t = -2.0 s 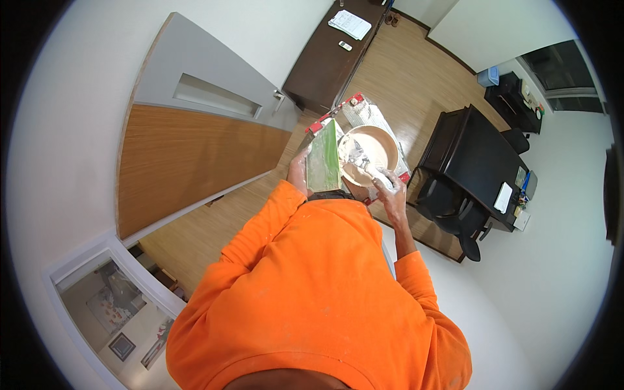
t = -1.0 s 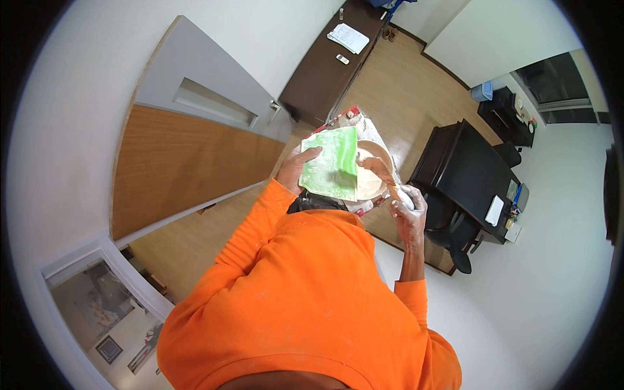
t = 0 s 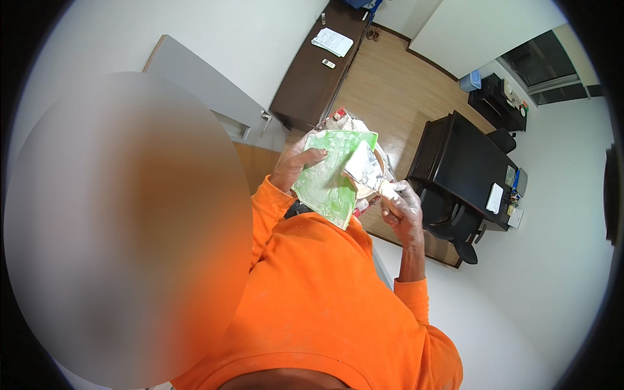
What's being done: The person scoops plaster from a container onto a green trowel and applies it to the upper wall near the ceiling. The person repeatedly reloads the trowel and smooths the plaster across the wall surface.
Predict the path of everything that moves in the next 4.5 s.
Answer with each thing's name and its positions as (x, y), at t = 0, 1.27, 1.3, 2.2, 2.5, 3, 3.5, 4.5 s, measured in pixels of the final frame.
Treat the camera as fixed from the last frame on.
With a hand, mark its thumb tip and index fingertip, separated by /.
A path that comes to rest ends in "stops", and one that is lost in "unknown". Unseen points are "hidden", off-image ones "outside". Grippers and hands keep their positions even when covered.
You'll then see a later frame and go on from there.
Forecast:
green plastic trowel: (333, 175) (167, 147) (153, 156) hidden hidden hidden hidden hidden
left hand: (323, 152)/(330, 137) (177, 204)/(171, 181) (168, 216)/(161, 194) (147, 287)/(147, 288) (142, 282)/(144, 286) (146, 286)/(146, 287) stops
right hand: (397, 195)/(392, 189) (202, 176)/(201, 160) (184, 181)/(182, 168) unknown

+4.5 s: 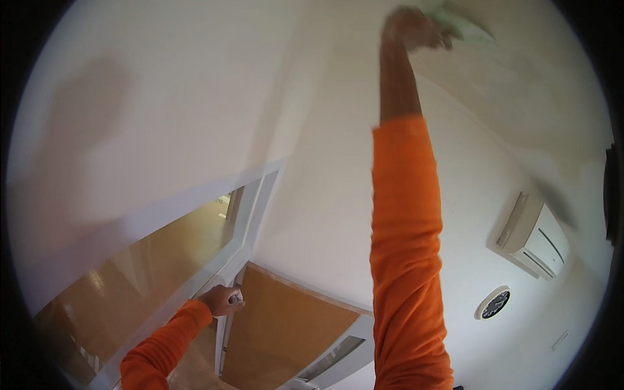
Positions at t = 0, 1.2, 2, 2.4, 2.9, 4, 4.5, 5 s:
green plastic trowel: (458, 25) (515, 30) (412, 59) (487, 19) (485, 42) (589, 95) (410, 351) outside
left hand: (244, 305)/(238, 301) (243, 306)/(237, 301) (246, 306)/(241, 301) (241, 304)/(236, 300) (244, 304)/(239, 299) (249, 306)/(242, 300) (327, 381)/(332, 371) outside
right hand: (418, 29)/(438, 31) (505, 32)/(502, 32) (403, 48)/(430, 64) (500, 7)/(487, 4) (457, 35)/(477, 44) (580, 121)/(568, 95) (413, 374)/(414, 363) outside

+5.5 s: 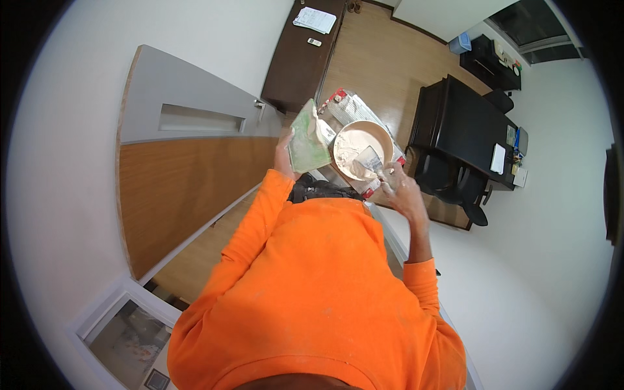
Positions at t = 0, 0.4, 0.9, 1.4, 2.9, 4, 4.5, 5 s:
green plastic trowel: (308, 139) (312, 116) (322, 133) (297, 154) (328, 162) (323, 159) (305, 152) (324, 153)
metal putty knife with white handle: (377, 169) (372, 160) (361, 144) (390, 159) (368, 159) (368, 156) (374, 165) (394, 157)
left hand: (293, 130)/(308, 127) (287, 112)/(293, 107) (307, 131)/(306, 130) (291, 142)/(308, 139) (316, 150)/(333, 146) (309, 150)/(326, 143) (294, 144)/(309, 135) (309, 139)/(317, 132)
right hand: (385, 183)/(391, 169) (384, 178)/(387, 167) (369, 166)/(373, 153) (400, 170)/(403, 162) (383, 159)/(372, 151) (382, 163)/(379, 153) (386, 176)/(384, 162) (405, 174)/(403, 168)

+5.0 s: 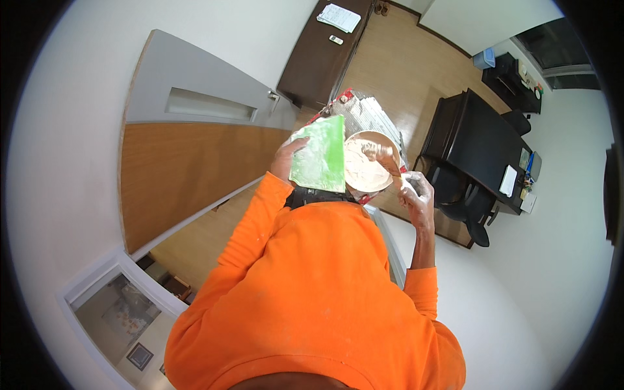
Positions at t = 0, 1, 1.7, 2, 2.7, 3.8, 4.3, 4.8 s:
green plastic trowel: (321, 155) (339, 163) (291, 136) (240, 120) (59, 214) hidden hidden hidden
metal putty knife with white handle: (393, 169) (401, 181) (377, 188) (377, 188) hidden hidden hidden hidden
left hand: (306, 139)/(317, 133) (332, 131)/(344, 117) (256, 121)/(279, 110) (208, 140)/(221, 116) (144, 252)/(141, 246) (177, 242)/(175, 237) (174, 236)/(172, 231) (177, 230)/(176, 225)
right hand: (402, 187)/(401, 181) (422, 198)/(412, 186) (386, 198)/(389, 181) (365, 143)/(374, 121) (66, 214)/(59, 195) unknown

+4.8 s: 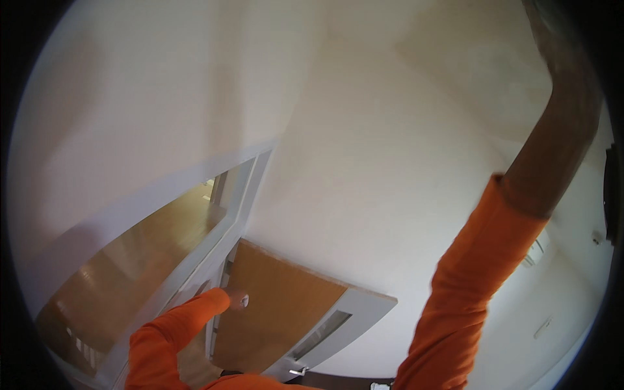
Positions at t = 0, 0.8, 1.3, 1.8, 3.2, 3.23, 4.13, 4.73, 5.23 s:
green plastic trowel: (428, 37) (423, 38) (496, 11) (507, 30) (482, 54) (466, 57) (417, 42) hidden outside

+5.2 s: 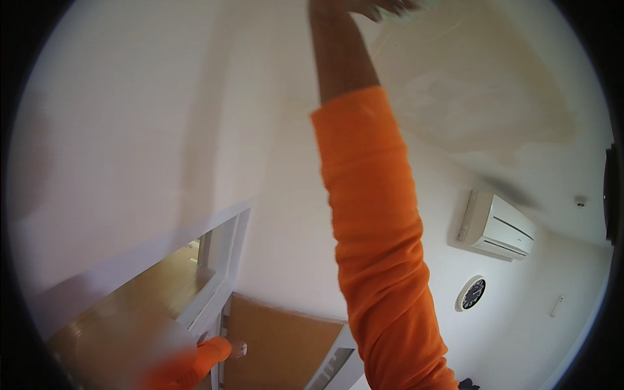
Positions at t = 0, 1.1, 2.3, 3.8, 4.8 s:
green plastic trowel: (408, 7) (477, 30) (404, 51) hidden (350, 67)
left hand: (244, 356)/(243, 355) (240, 359)/(241, 358) (240, 357)/(242, 355) (235, 359)/(235, 358) (232, 362)/(234, 361)
right hand: (339, 5)/outside (422, 20)/(451, 21) (392, 65)/(401, 38) (452, 32)/outside (320, 60)/(346, 67)

